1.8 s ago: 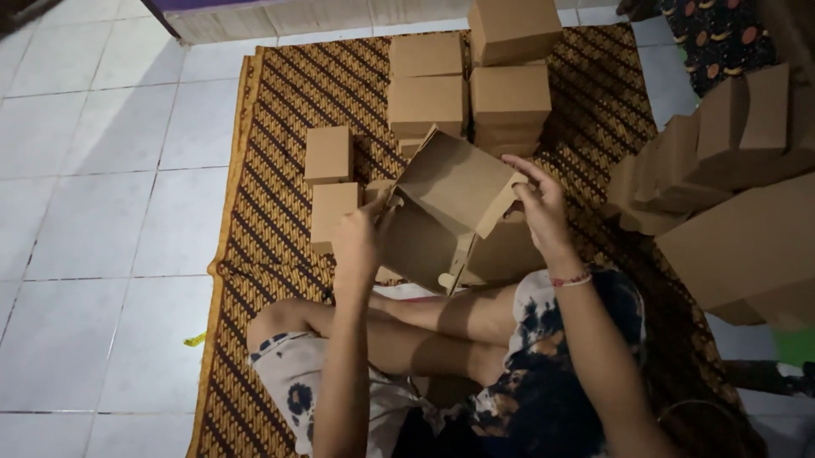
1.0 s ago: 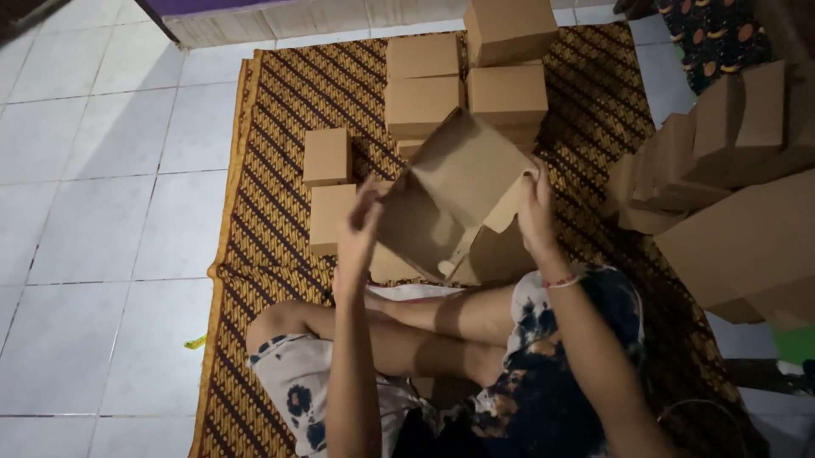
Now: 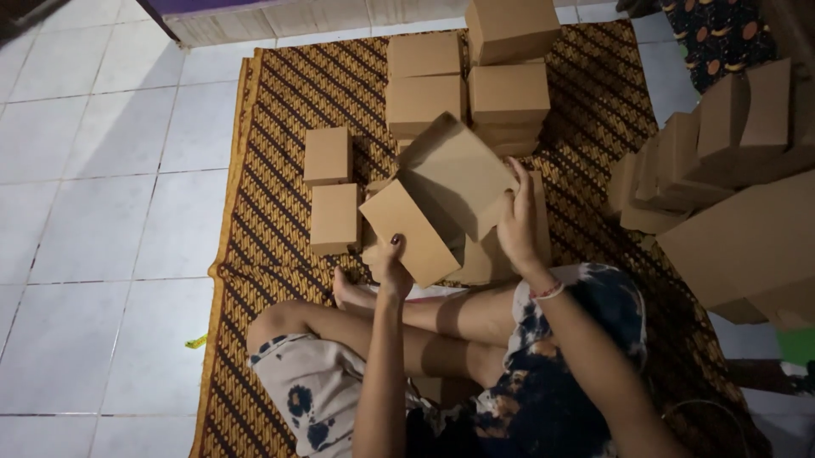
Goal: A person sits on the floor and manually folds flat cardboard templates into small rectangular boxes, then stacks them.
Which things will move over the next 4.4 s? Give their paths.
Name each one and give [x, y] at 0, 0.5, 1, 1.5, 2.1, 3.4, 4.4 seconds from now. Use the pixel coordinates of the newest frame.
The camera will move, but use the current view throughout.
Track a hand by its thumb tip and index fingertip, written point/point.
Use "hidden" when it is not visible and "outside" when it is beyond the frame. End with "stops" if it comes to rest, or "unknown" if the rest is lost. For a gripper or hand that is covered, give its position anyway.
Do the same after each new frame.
brown cardboard box: [439, 201] [424, 207] [411, 206] [401, 208] [404, 211] [511, 81] [511, 80]
brown cardboard box template: [474, 252] [474, 252] [474, 252] [474, 252] [474, 252] [474, 252] [432, 232]
left hand: [404, 233]/[392, 225] [403, 215]/[368, 201] [395, 208]/[360, 201] [389, 213]/[352, 218] [353, 215]/[343, 200] [452, 274]/[456, 264] [450, 281]/[456, 271]
right hand: [508, 193]/[507, 156] [483, 212]/[471, 177] [473, 219]/[454, 188] [453, 243]/[442, 192] [445, 230]/[420, 220] [568, 77]/[568, 72] [500, 231]/[528, 220]

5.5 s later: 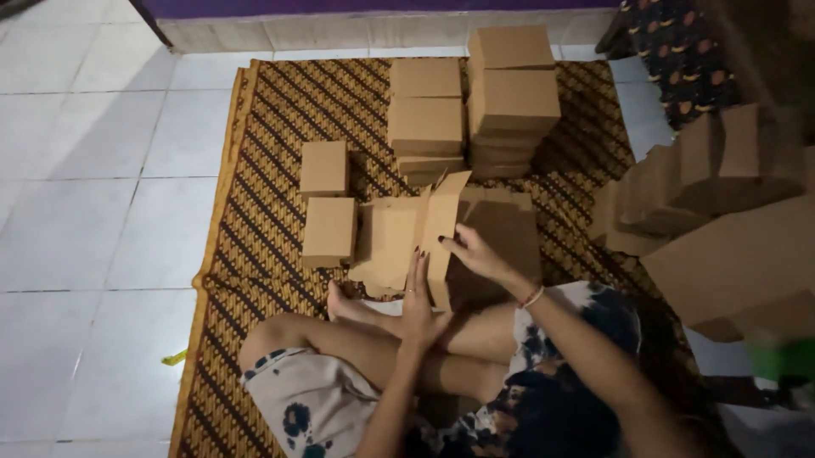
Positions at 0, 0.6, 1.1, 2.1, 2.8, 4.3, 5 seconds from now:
brown cardboard box template: [414, 242] [446, 244] [454, 238] [449, 255] [445, 249] [452, 248] [441, 243]
left hand: [458, 300]/[424, 253] [376, 286]/[376, 261] [377, 253]/[343, 246] [420, 248]/[418, 235] [441, 253]/[440, 234] [418, 251]/[398, 231] [467, 270]/[471, 256]
right hand: [442, 242]/[436, 234] [502, 200]/[506, 179] [503, 198]/[501, 193] [474, 220]/[475, 218] [462, 224]/[465, 226] [513, 213]/[513, 187] [470, 237]/[475, 229]

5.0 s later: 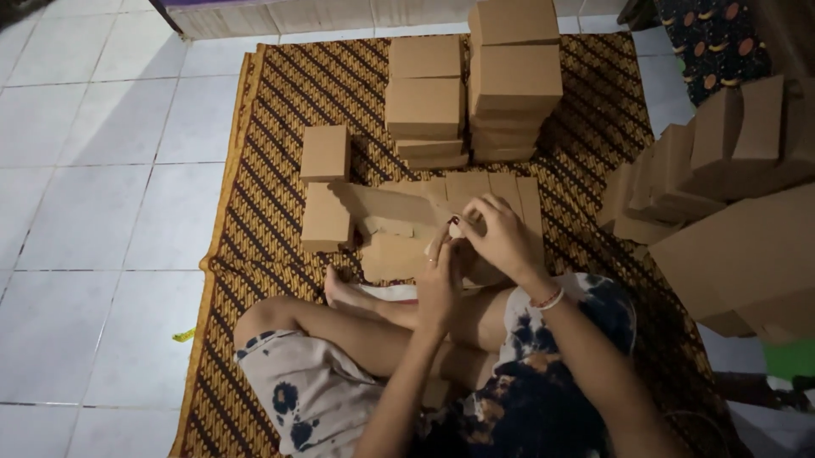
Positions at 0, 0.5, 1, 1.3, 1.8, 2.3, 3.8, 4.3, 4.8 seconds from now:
brown cardboard box template: [427, 229] [433, 230] [421, 232] [419, 232] [417, 232] [416, 232] [417, 239] [418, 250] [418, 253]
left hand: [456, 257]/[460, 242] [451, 248]/[457, 250] [449, 224]/[457, 228] [447, 221]/[454, 225] [446, 222]/[453, 227] [445, 223]/[450, 227] [458, 243]/[458, 242] [385, 221]/[412, 241] [398, 233]/[404, 243]
right hand: [460, 223]/[466, 215] [469, 212]/[470, 211] [460, 216]/[461, 215] [459, 215]/[460, 216] [459, 214]/[460, 216] [456, 218]/[460, 221] [462, 239]/[447, 236] [455, 231]/[445, 231] [444, 237]/[444, 237]

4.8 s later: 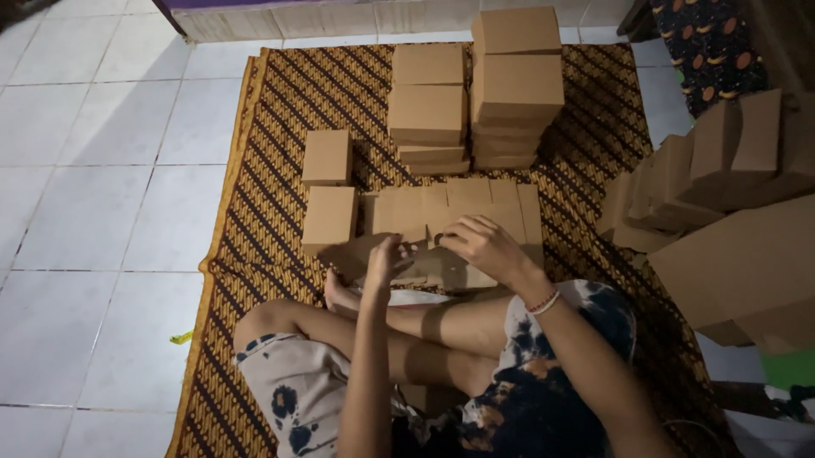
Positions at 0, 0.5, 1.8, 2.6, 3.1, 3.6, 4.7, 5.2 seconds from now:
brown cardboard box template: [420, 257] [420, 241] [419, 250] [417, 248] [403, 225] [411, 236] [425, 239] [421, 234]
left hand: [400, 236]/[406, 247] [419, 232]/[414, 231] [439, 244]/[438, 236] [438, 259]/[435, 243] [435, 237]/[426, 228] [447, 260]/[449, 252] [413, 238]/[414, 240] [424, 243]/[420, 223]
right hand: [446, 241]/[446, 241] [463, 215]/[463, 212] [464, 225]/[464, 224] [464, 234]/[460, 229] [432, 249]/[427, 235] [420, 267]/[423, 261] [449, 225]/[451, 227] [453, 224]/[458, 222]

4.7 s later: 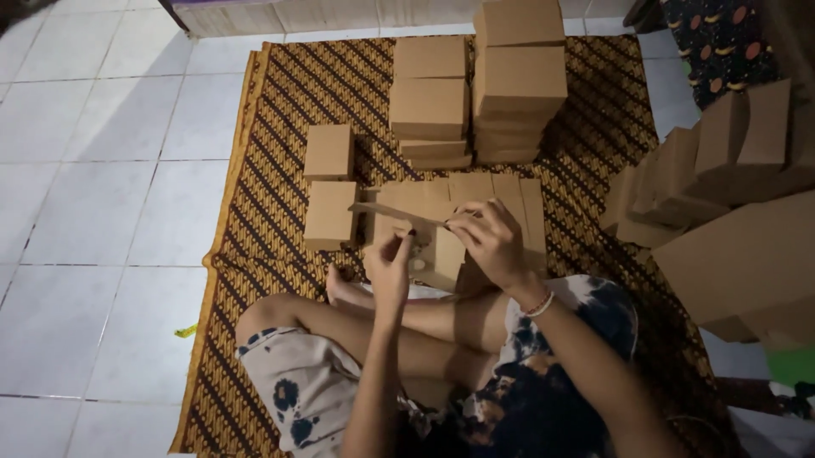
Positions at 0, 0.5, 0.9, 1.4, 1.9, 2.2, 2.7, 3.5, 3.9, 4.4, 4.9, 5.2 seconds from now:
left hand: [415, 234]/[416, 236] [426, 239]/[422, 219] [436, 237]/[430, 219] [439, 239]/[436, 218] [437, 240]/[427, 219] [450, 239]/[438, 216] [415, 237]/[414, 232] [446, 258]/[441, 240] [449, 259]/[440, 256] [446, 265]/[441, 259] [449, 248]/[456, 264] [450, 242]/[456, 241]
right hand: [451, 221]/[453, 223] [455, 220]/[460, 218] [454, 222]/[457, 217] [451, 221]/[456, 216] [450, 224]/[454, 218] [450, 223]/[451, 218] [476, 205]/[479, 205] [441, 247]/[439, 224] [435, 249]/[441, 242] [440, 251]/[449, 247] [453, 227]/[459, 225] [455, 231]/[458, 230]

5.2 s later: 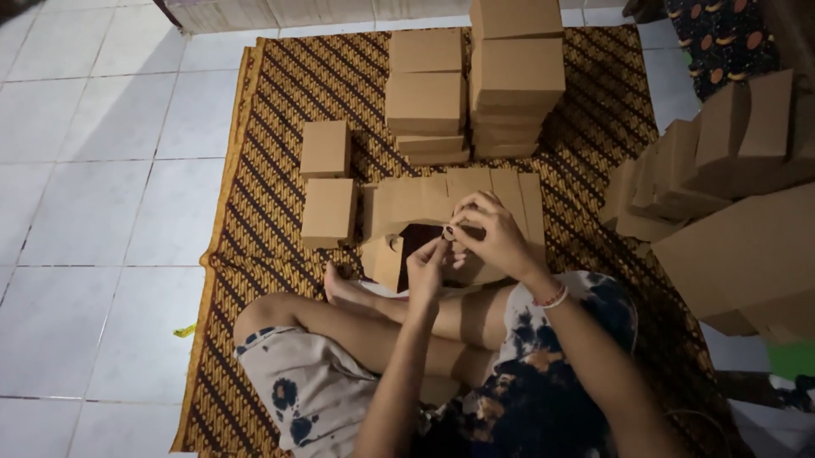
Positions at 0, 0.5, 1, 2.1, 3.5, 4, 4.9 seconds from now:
brown cardboard box template: [415, 244] [414, 244] [413, 246] [412, 243] [408, 228] [410, 240] [415, 238]
left hand: [447, 240]/[453, 240] [439, 236]/[446, 231] [436, 236]/[444, 236] [429, 232]/[429, 234] [393, 231]/[405, 241] [425, 235]/[410, 232] [397, 220]/[408, 217]
right hand: [452, 230]/[455, 228] [451, 231]/[454, 228] [447, 235]/[452, 232] [450, 244]/[448, 237] [463, 213]/[470, 203] [447, 230]/[433, 211] [459, 221]/[438, 220]

